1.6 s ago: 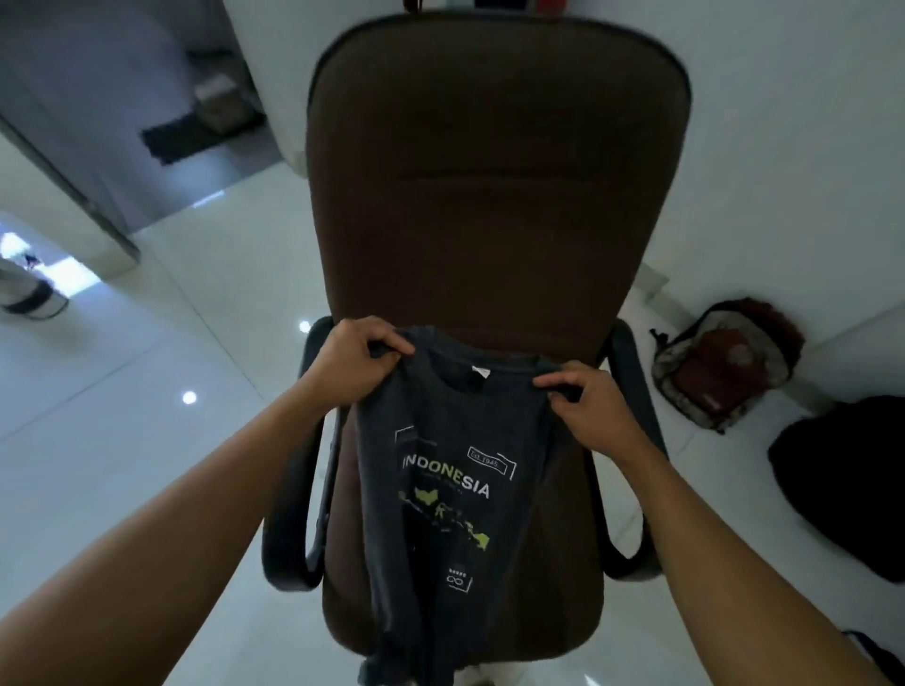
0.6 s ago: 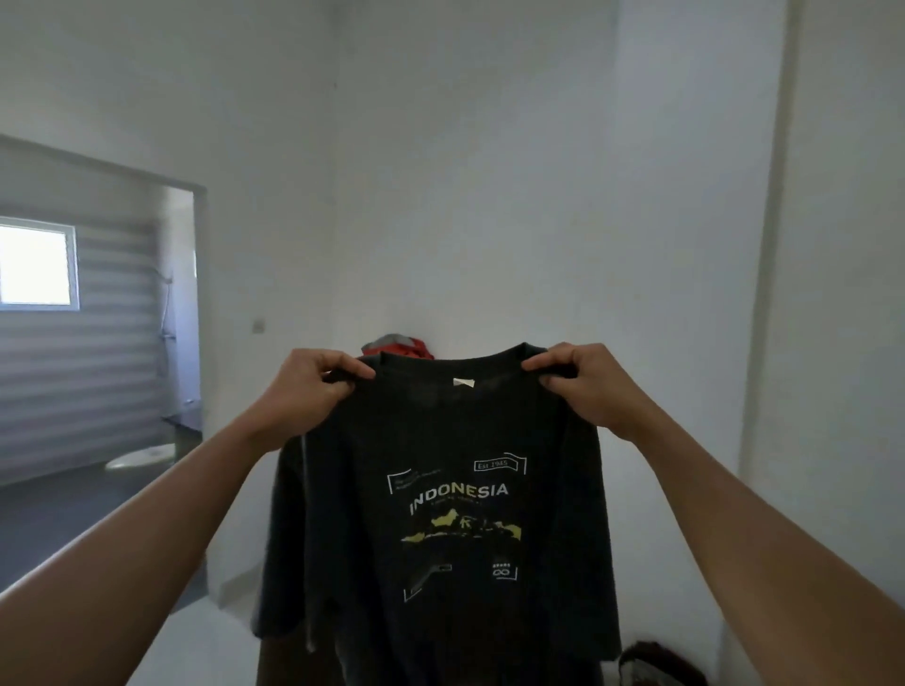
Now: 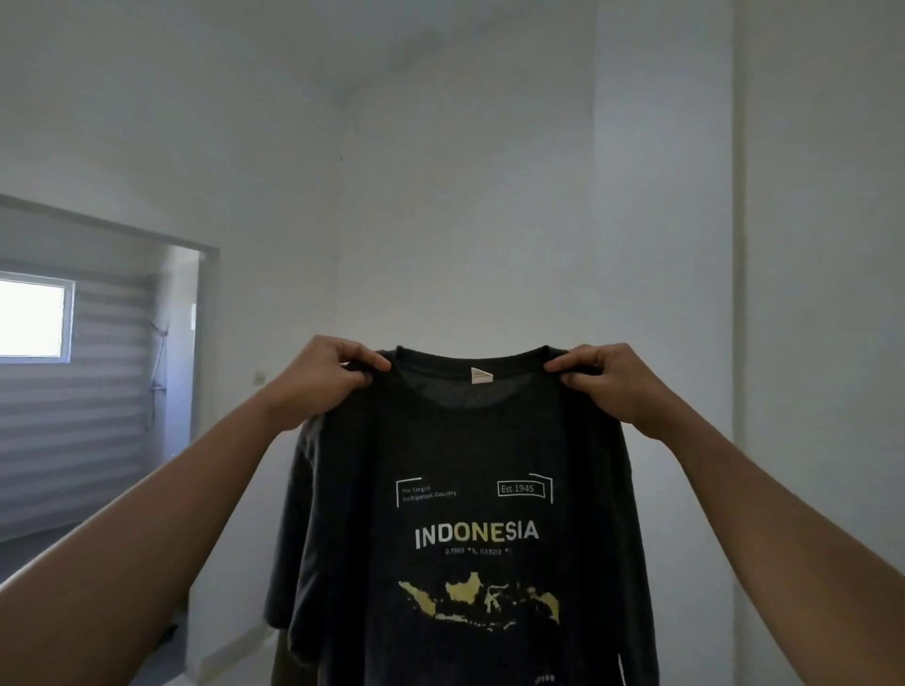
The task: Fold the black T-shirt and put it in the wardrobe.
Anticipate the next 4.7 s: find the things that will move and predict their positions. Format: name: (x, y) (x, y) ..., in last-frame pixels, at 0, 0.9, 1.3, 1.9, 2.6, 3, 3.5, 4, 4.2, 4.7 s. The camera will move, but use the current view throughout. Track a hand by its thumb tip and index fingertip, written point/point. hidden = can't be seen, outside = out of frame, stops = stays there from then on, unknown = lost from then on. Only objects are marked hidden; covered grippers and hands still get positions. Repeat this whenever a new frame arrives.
black Indonesia T-shirt: (474, 580) (454, 504) (458, 508) (463, 485) (477, 485) (481, 515) (454, 628) outside outside (417, 677)
left hand: (366, 378)/(389, 368) (382, 320)/(375, 287) (397, 285)/(383, 244) (405, 258)/(378, 254) (406, 298)/(406, 259) (414, 334)/(420, 311) (410, 459)/(423, 441) (400, 559)/(403, 559) (391, 566)/(400, 561) (398, 589)/(408, 591)
right hand: (566, 375)/(545, 369) (547, 296)/(565, 327) (540, 285)/(567, 264) (548, 252)/(556, 240) (554, 287)/(550, 264) (532, 334)/(522, 301) (503, 452)/(488, 430) (484, 547)/(470, 543) (465, 551)/(452, 549) (452, 590)/(442, 590)

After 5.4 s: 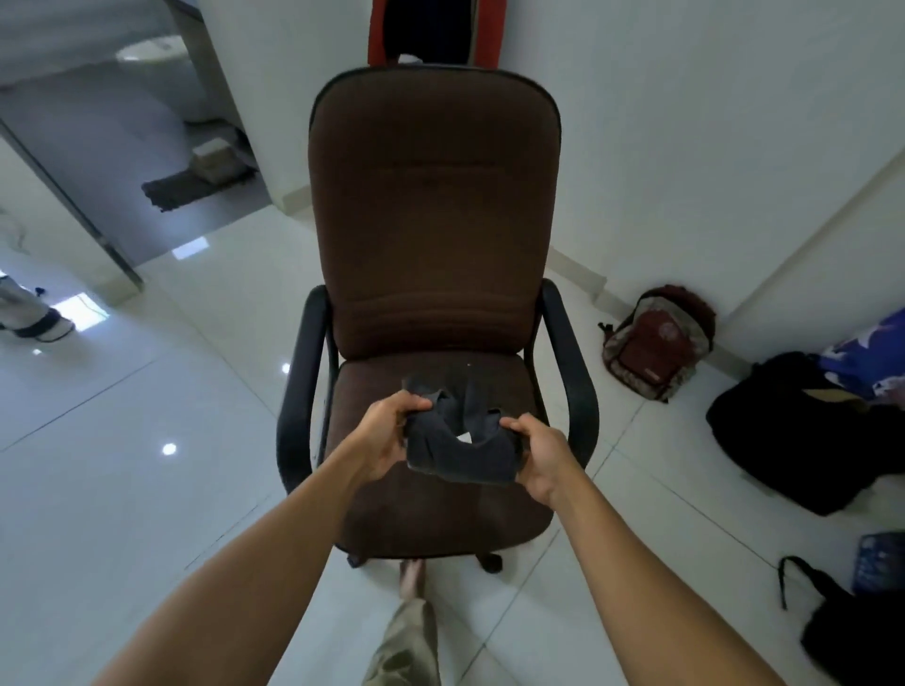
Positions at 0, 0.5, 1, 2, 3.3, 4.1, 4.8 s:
black Indonesia T-shirt: (461, 438) (453, 473) (446, 452) stops
left hand: (429, 409)/(434, 411) (423, 480)/(430, 482) (408, 420)/(413, 399) (422, 500)/(422, 497) (414, 441)/(408, 442) (411, 425)/(408, 405) (423, 461)/(426, 449)
right hand: (510, 423)/(496, 426) (497, 486)/(488, 481) (481, 407)/(474, 394) (483, 495)/(482, 493) (490, 443)/(499, 436) (490, 423)/(488, 403) (473, 450)/(484, 425)

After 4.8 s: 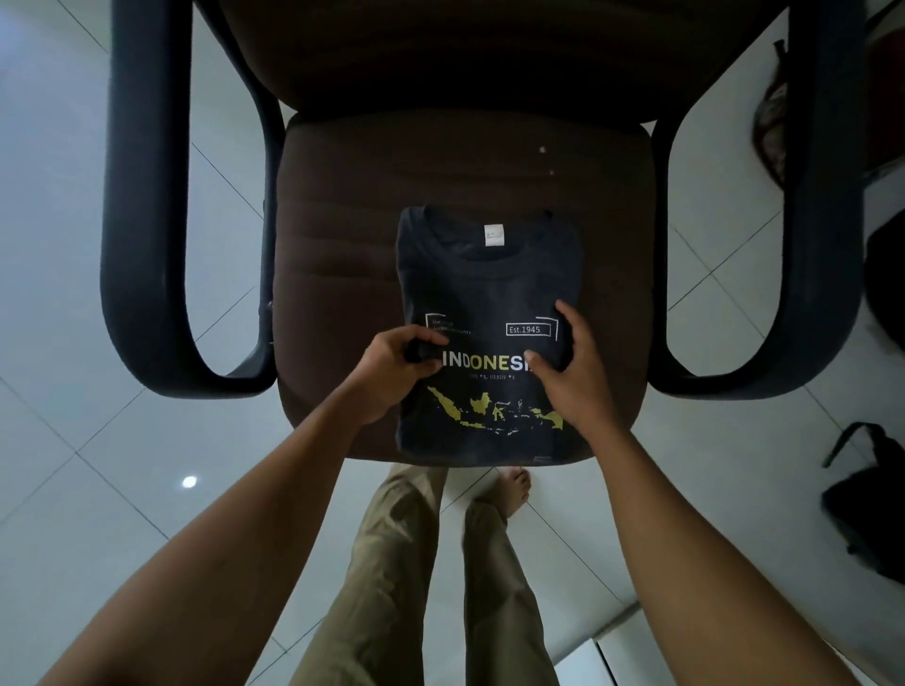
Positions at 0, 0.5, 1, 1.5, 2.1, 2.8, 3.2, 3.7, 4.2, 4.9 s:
black Indonesia T-shirt: (489, 347) (528, 406) outside outside hidden hidden hidden hidden hidden hidden
left hand: (437, 366)/(444, 343) (477, 376)/(478, 338) outside unknown
right hand: (530, 353)/(556, 304) (595, 420)/(620, 376) outside unknown

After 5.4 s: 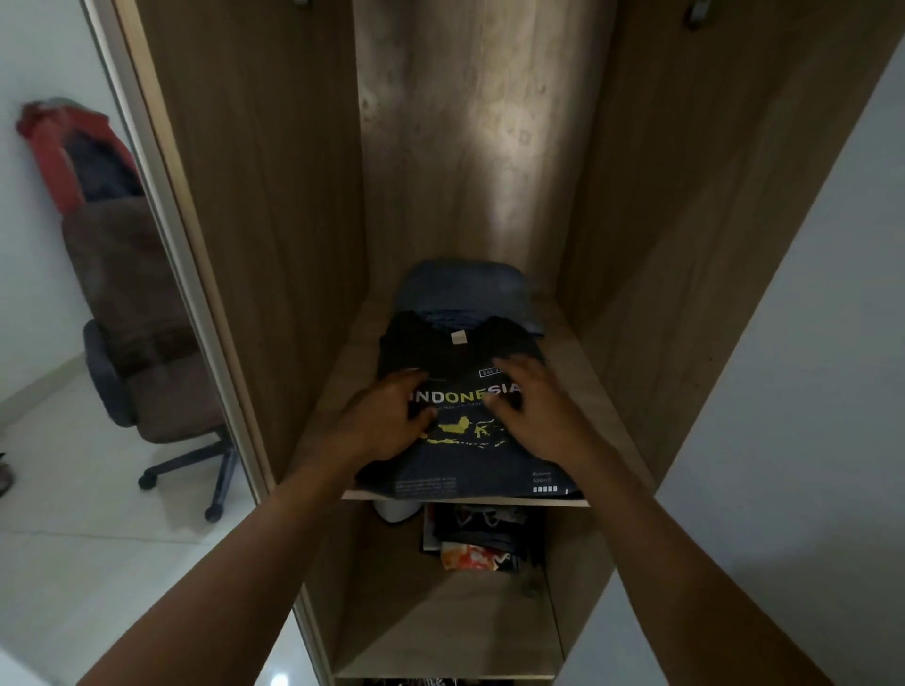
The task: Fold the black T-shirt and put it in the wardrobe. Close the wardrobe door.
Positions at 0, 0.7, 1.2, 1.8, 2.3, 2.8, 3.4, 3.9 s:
black Indonesia T-shirt: (462, 405) (470, 399) (472, 404) (492, 552) (492, 552) (492, 552) hidden hidden
white wardrobe door: (799, 410) (799, 410) (799, 410) (799, 410) (799, 410) outside (612, 261) (494, 276)
left hand: (435, 405)/(425, 367) (470, 417)/(434, 372) (467, 433)/(434, 387) (414, 611)/(369, 463) unknown
right hand: (484, 394)/(494, 357) (484, 405)/(516, 367) (495, 424)/(516, 391) (517, 536)/(538, 460) unknown

